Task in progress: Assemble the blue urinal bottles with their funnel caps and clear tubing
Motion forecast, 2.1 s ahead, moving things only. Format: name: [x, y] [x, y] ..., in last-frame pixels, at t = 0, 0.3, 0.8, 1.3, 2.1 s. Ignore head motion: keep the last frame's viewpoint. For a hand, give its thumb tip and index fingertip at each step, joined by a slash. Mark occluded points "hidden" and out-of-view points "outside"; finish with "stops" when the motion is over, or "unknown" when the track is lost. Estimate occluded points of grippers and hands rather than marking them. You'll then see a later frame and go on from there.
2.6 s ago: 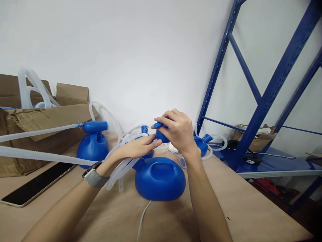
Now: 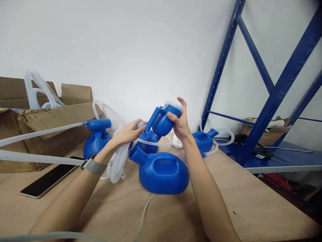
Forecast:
blue funnel cup with handle and white lid: [166, 120] [157, 145] [169, 163] [163, 132] [159, 127]
coil of clear corrugated tubing: [118, 160] [121, 158] [125, 153] [124, 163] [124, 163]
blue urinal bottle with open neck: [163, 173] [163, 173] [162, 180] [165, 177] [165, 177]
left hand: [149, 127]/[146, 128] [145, 130]/[146, 128] [156, 140]/[158, 137] [156, 128]/[152, 129] [148, 129]/[150, 116]
right hand: [167, 109]/[174, 96] [150, 135]/[145, 127] [160, 161]/[147, 151] [156, 128]/[161, 113] [148, 126]/[156, 115]

